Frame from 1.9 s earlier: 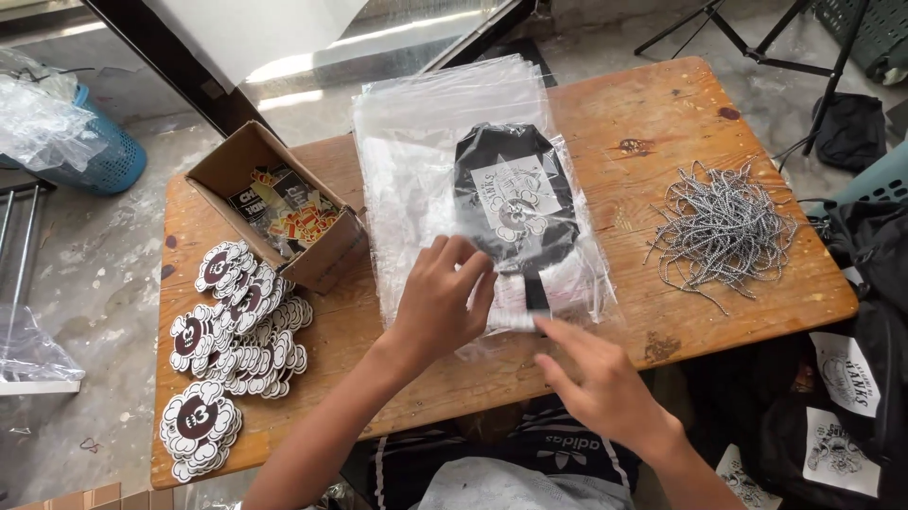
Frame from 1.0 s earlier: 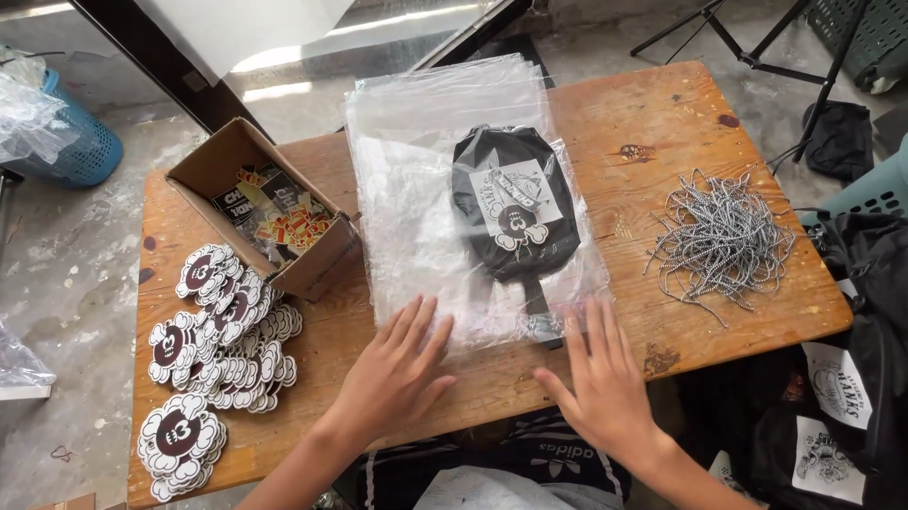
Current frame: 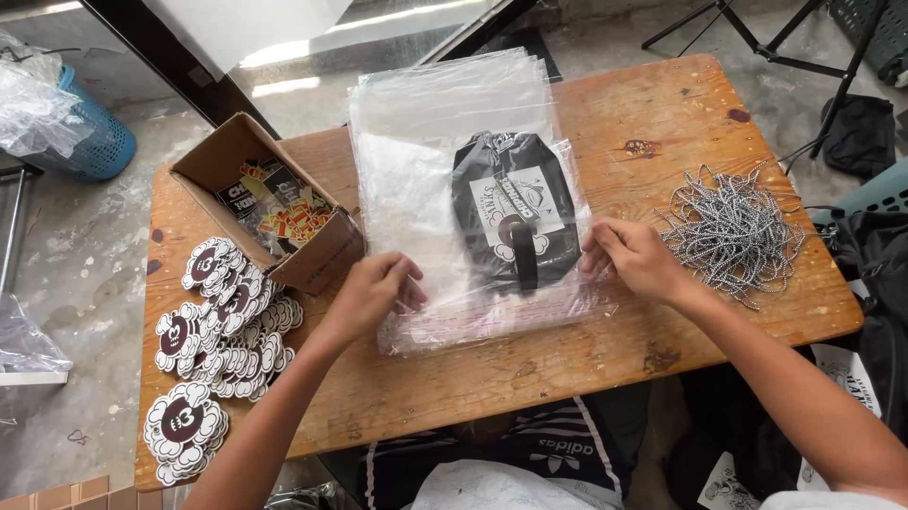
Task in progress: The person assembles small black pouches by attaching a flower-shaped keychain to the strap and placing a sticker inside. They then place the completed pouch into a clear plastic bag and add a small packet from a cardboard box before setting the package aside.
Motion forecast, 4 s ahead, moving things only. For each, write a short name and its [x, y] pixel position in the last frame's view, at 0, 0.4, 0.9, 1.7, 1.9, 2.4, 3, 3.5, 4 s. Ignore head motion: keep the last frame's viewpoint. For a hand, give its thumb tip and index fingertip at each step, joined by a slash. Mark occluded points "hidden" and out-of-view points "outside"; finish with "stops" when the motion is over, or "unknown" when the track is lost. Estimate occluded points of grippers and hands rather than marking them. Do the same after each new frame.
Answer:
black pouch with white label in clear plastic bag: [514, 210] [513, 209] [512, 207] [459, 269] [369, 387] outside outside outside outside
left hand: [405, 263]/[422, 280] [404, 255]/[392, 227] [476, 285]/[503, 262] [355, 318]/[299, 264] [261, 449]/[207, 421] outside outside outside [406, 452]/[416, 435]
right hand: [597, 224]/[585, 253] [584, 212]/[583, 245] [587, 198]/[581, 231] [521, 268]/[516, 246] [437, 371]/[413, 328] outside outside outside/[254, 508] [481, 449]/[482, 458]

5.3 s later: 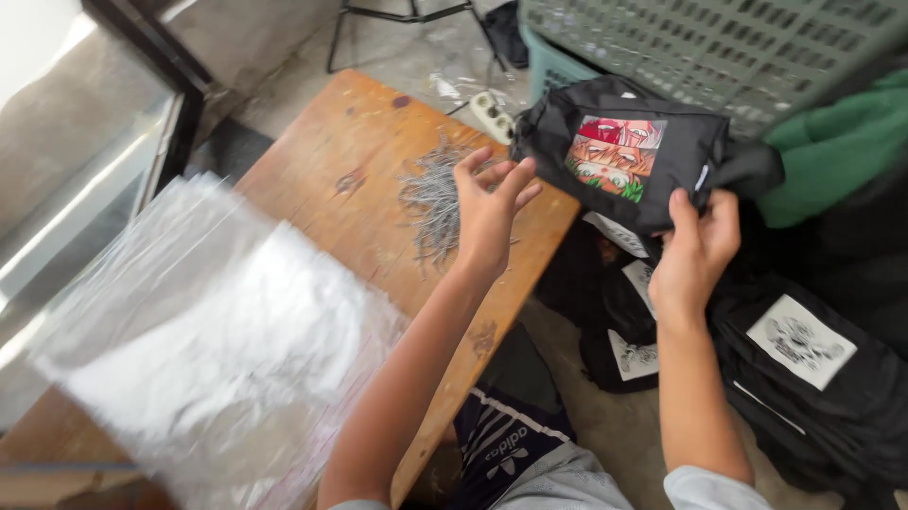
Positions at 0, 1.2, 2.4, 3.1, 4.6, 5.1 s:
black pouch with colorful anime print: [624, 153] [249, 394] [222, 355] stops
left hand: [530, 159]/[487, 153] [124, 442]/[164, 435] [167, 463]/[158, 450] [185, 482]/[194, 467] outside outside
right hand: [679, 194]/[690, 189] [171, 325]/[186, 313] [302, 233]/[314, 235] [363, 198]/[365, 202] outside outside

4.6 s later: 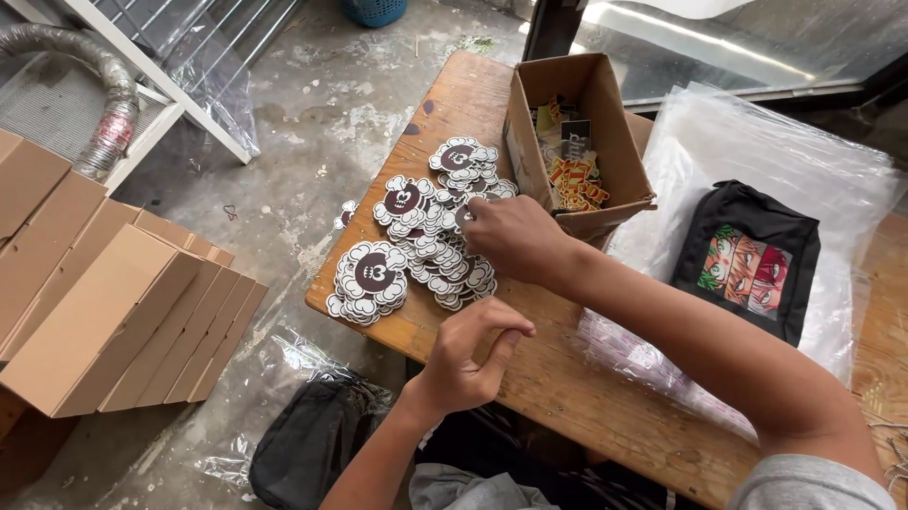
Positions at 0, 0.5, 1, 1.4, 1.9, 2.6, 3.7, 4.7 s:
flower-shaped tag: [470, 215] [613, 250] [814, 261] [788, 281] [784, 292] [765, 310] [775, 319] [761, 345]
black-and-white string: hidden hidden [812, 343] [833, 298] [813, 297] [788, 312] [830, 317] [761, 344]
left hand: [520, 327]/[534, 332] [666, 310]/[611, 239] [797, 254]/[820, 250] [771, 281]/[794, 271] [772, 313]/[787, 283] [767, 328]/[787, 306] [764, 346]/[802, 312] [745, 340]/[705, 342]
right hand: [476, 247]/[476, 239] [649, 241]/[641, 254] [903, 275]/[888, 247] [845, 293]/[844, 288] [816, 296]/[817, 293] [796, 317]/[783, 307] [870, 304]/[869, 301] [764, 360]/[771, 365]

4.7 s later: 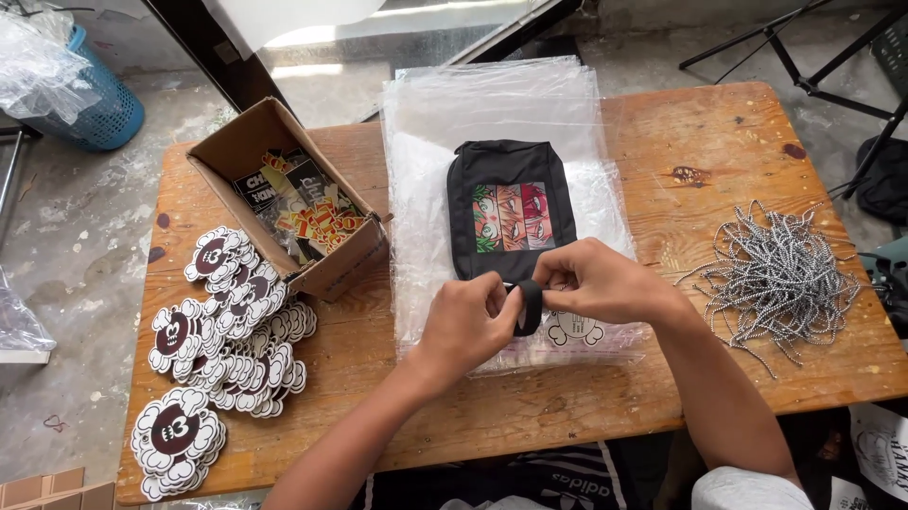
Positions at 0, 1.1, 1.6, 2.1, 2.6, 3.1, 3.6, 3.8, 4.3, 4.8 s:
flower-shaped tag: [575, 324] [575, 324] [575, 324] [575, 324] [524, 296] [522, 296] [520, 296] [521, 296] [521, 300] [515, 301]
black-and-white string: [533, 290] [541, 273] [541, 263] [522, 257] [509, 264] [505, 264] [507, 266] [508, 269] [517, 285] [514, 284]
left hand: [522, 293]/[496, 313] [493, 258]/[487, 270] [502, 261]/[508, 258] [502, 264]/[508, 257] [503, 261]/[488, 251] [499, 259]/[484, 249] [502, 263]/[482, 252] [504, 265]/[480, 251] [506, 275]/[497, 261] [509, 278]/[522, 270]
right hand: [541, 304]/[547, 306] [572, 253]/[559, 262] [551, 220]/[547, 228] [538, 223]/[527, 222] [518, 247]/[507, 228] [510, 258]/[500, 252] [507, 264]/[496, 258] [508, 268]/[501, 262] [525, 280]/[533, 282] [518, 267]/[518, 273]

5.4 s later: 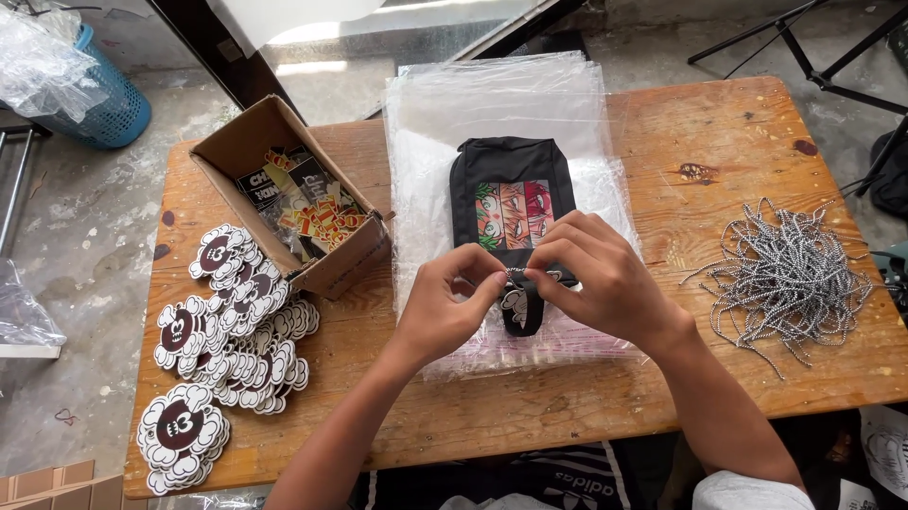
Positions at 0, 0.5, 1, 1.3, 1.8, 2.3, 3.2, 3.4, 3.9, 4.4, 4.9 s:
flower-shaped tag: [526, 300] [525, 300] [525, 302] [530, 299] [531, 297] [532, 297] [526, 298] [523, 302] [535, 293] [532, 298] [568, 295]
left hand: [505, 277]/[508, 271] [508, 279]/[516, 272] [508, 276]/[514, 274] [507, 278]/[516, 283] [508, 276]/[515, 277] [503, 271]/[511, 275] [507, 260]/[513, 260] [510, 261]/[516, 260] [515, 273]/[517, 273] [504, 270]/[506, 269] [496, 290]/[496, 291]
right hand: [529, 266]/[531, 266] [519, 277]/[518, 281] [522, 270]/[519, 262] [522, 273]/[519, 273] [521, 267]/[517, 271] [515, 273]/[513, 270] [525, 260]/[515, 261] [527, 257]/[519, 257] [547, 250]/[528, 266] [536, 288]/[540, 241] [566, 283]/[569, 289]

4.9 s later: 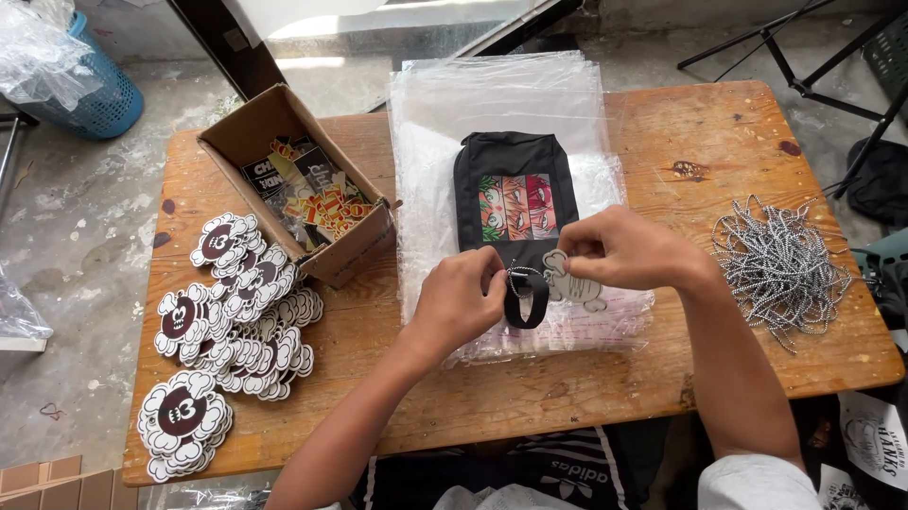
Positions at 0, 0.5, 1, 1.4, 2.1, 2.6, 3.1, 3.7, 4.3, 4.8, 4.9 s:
black pouch with colorful anime print: [515, 207] [515, 207] [528, 210] [544, 233] [624, 321] [636, 344] [633, 364] [591, 267] [595, 191] [567, 182] [562, 183]
flower-shaped tag: [573, 279] [530, 234] [546, 237] [578, 271] [652, 341] [668, 364] [672, 381] [616, 277] [607, 169] [585, 181] [580, 184]
black-and-white string: [525, 271] [516, 276] [536, 276] [566, 329] [679, 398] [703, 427] [708, 454] [607, 327] hidden hidden hidden
clear plastic bag: hidden [507, 209] [507, 209] [507, 209] [507, 209] [514, 216] [549, 238] [566, 239] [553, 224] [543, 221] [538, 218]
left hand: [502, 275]/[502, 276] [479, 245]/[469, 232] [490, 234]/[455, 210] [569, 272]/[543, 259] [511, 322]/[504, 305] [498, 307]/[496, 310] [538, 285]/[530, 287] [575, 296]/[573, 292] [553, 301]/[554, 302] [485, 353]/[483, 303] [475, 340]/[473, 314]
right hand: [571, 268]/[574, 274] [550, 242]/[538, 246] [568, 249]/[591, 208] [652, 273]/[667, 238] [689, 363]/[686, 331] [729, 402]/[677, 365] [734, 420]/[687, 372] [625, 327]/[619, 294] [598, 213]/[580, 216] [604, 246]/[595, 240] [606, 261]/[612, 254]

